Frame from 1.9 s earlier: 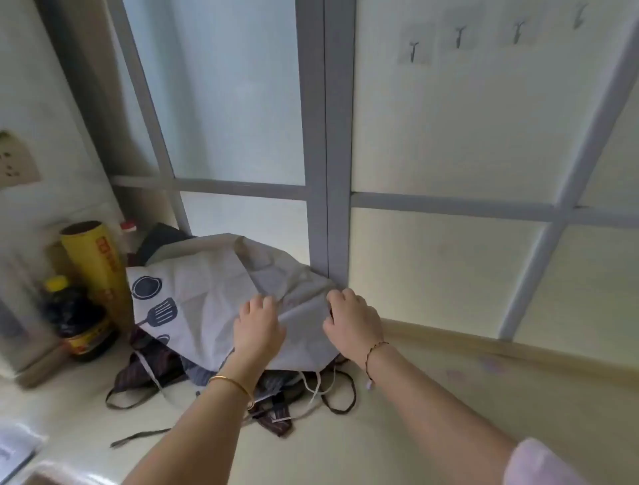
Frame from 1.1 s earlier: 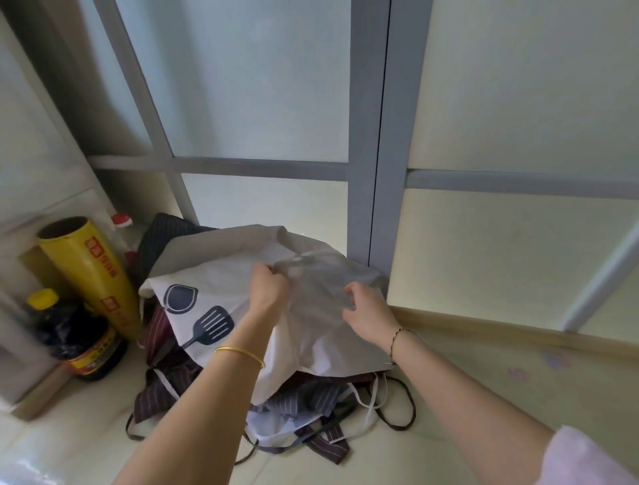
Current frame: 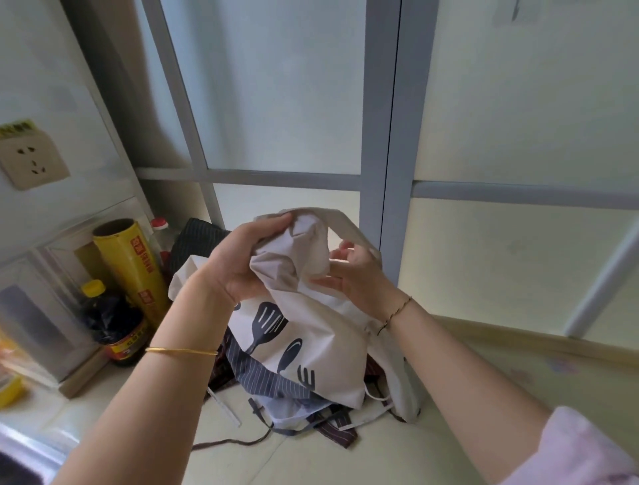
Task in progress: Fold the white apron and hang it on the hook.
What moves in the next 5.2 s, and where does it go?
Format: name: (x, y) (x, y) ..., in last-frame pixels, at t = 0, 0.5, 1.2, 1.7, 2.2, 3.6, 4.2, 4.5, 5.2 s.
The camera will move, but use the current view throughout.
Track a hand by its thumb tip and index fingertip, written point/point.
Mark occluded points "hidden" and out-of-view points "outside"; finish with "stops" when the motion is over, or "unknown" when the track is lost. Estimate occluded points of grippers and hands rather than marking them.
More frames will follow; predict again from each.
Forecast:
white apron with utensil print: (310, 320) (406, 348) outside outside outside outside outside outside outside
left hand: (295, 218)/(314, 228) (434, 257)/(453, 279) outside/(621, 406) outside outside outside outside (509, 291)/(485, 269) (586, 479)/(560, 424)
right hand: (308, 271)/(323, 258) (461, 272)/(449, 261) outside outside outside outside outside outside outside

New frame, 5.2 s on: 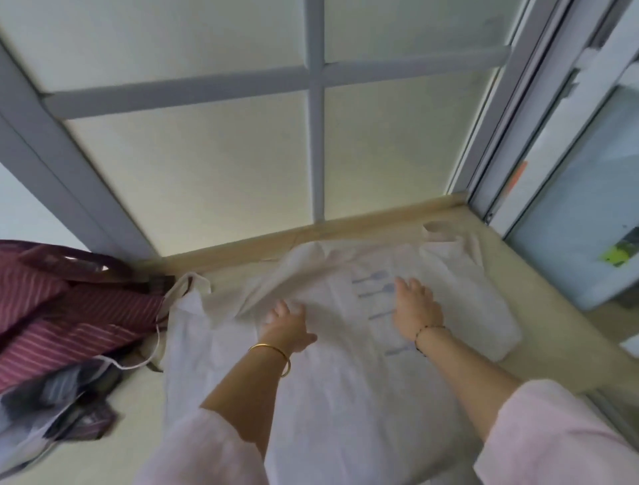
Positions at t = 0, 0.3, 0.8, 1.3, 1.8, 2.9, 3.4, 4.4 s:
white apron with utensil print: (344, 360) (334, 361) (326, 343) (317, 333) (322, 342) (342, 372) (359, 385) (375, 406)
left hand: (315, 334)/(302, 300) (298, 327)/(282, 298) (256, 287)/(257, 284) (232, 254)/(226, 233) (270, 305)/(278, 297) (417, 465)/(419, 445) (382, 473)/(380, 435) outside
right hand: (401, 304)/(400, 279) (350, 329)/(347, 306) (341, 335)/(346, 297) (344, 325)/(337, 290) (339, 335)/(343, 294) (442, 450)/(443, 447) (476, 413)/(459, 399) (461, 440)/(468, 433)

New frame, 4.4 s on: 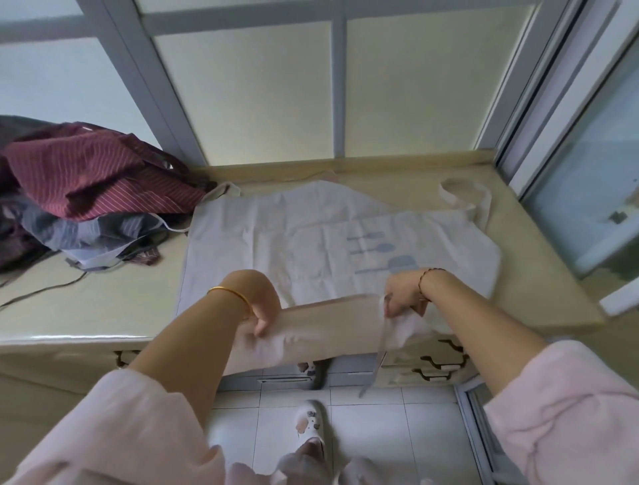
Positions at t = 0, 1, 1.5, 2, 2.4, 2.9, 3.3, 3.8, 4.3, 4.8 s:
white apron with utensil print: (324, 270) (314, 239) (327, 245) (331, 233) (330, 240) (326, 238) (325, 241) (325, 241) (327, 243) (330, 232)
left hand: (253, 334)/(262, 327) (321, 196)/(316, 185) (330, 201)/(319, 194) (342, 172)/(351, 168) (333, 196)/(334, 195) (320, 186)/(315, 185) (306, 190)/(306, 187) (275, 196)/(275, 193) (239, 195)/(240, 194) (260, 211)/(262, 216)
right hand: (388, 313)/(399, 315) (328, 209)/(345, 216) (393, 140)/(387, 139) (362, 185)/(362, 187) (364, 198)/(367, 199) (359, 188)/(361, 191) (357, 194)/(362, 197) (329, 203)/(327, 200) (303, 213)/(319, 194) (282, 237)/(285, 228)

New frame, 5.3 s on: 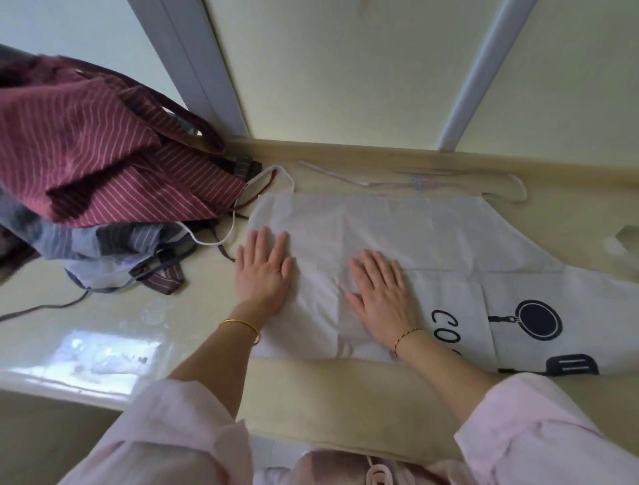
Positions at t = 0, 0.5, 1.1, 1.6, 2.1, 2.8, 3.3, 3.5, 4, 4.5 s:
white apron with utensil print: (424, 285) (417, 287) (413, 289) (418, 285) (422, 284) (428, 291) (457, 302) (469, 303) (484, 307) (470, 299)
left hand: (285, 256)/(278, 231) (247, 292)/(229, 290) (230, 302)/(229, 309) (257, 225)/(249, 218) (257, 212)/(260, 181) (618, 389)/(607, 359) (604, 359)/(607, 357) (603, 360)/(609, 361) outside/(621, 361) outside
right hand: (349, 290)/(359, 264) (331, 306)/(330, 290) (339, 307)/(339, 287) (322, 280)/(341, 236) (322, 282)/(340, 232) outside outside outside outside outside

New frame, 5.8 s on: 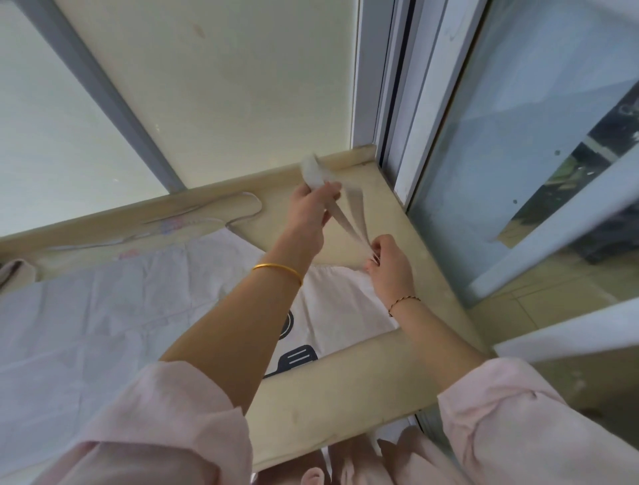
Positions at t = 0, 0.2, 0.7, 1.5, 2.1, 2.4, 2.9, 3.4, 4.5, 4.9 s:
white apron with utensil print: (190, 320) (184, 316) (179, 322) (183, 330) (184, 335) (180, 337) (184, 331) (189, 330) (181, 331) (177, 327)
left hand: (339, 192)/(332, 186) (297, 182)/(286, 179) (267, 194)/(279, 188) (266, 207)/(268, 198) (280, 223)/(294, 222) (255, 267)/(269, 253) (251, 294)/(248, 300) (259, 294)/(245, 285) (126, 271)/(125, 249) (126, 270)/(124, 255)
right hand: (374, 258)/(373, 251) (372, 261)/(376, 250) (381, 257)/(389, 260) (381, 256)/(381, 251) (393, 258)/(398, 251) (376, 276)/(375, 267) (362, 272)/(369, 267) (353, 285)/(352, 267) (208, 246)/(203, 231) (207, 255)/(209, 232)

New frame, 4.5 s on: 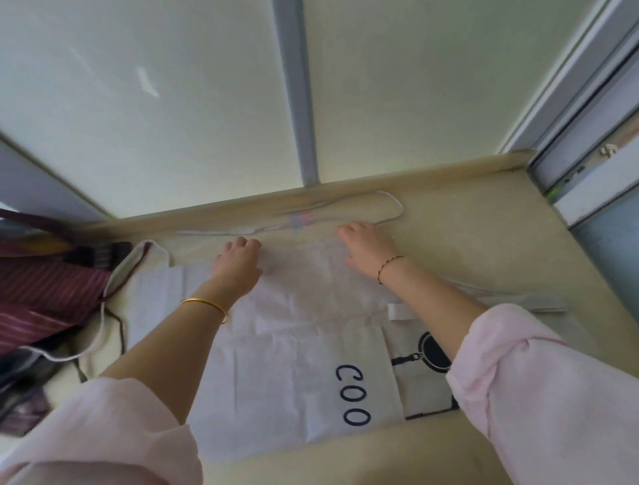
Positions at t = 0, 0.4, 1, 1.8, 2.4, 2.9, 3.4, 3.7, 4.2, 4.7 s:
white apron with utensil print: (319, 340) (313, 334) (307, 367) (354, 394) (356, 413) (353, 399) (361, 385) (362, 384) (409, 396) (463, 358)
left hand: (261, 267)/(256, 243) (258, 265)/(253, 248) (203, 300)/(216, 295) (367, 421)/(366, 372) (345, 419)/(360, 393) (304, 407)/(302, 405) (129, 441)/(113, 420) (135, 410)/(133, 403) (374, 323)/(367, 326) (389, 318)/(375, 301)
right hand: (352, 251)/(342, 232) (345, 259)/(344, 233) (403, 259)/(388, 274) (469, 452)/(450, 421) outside (415, 461)/(404, 464) (309, 420)/(310, 384) (316, 441)/(307, 391) (343, 407)/(351, 370) (529, 369)/(525, 371)

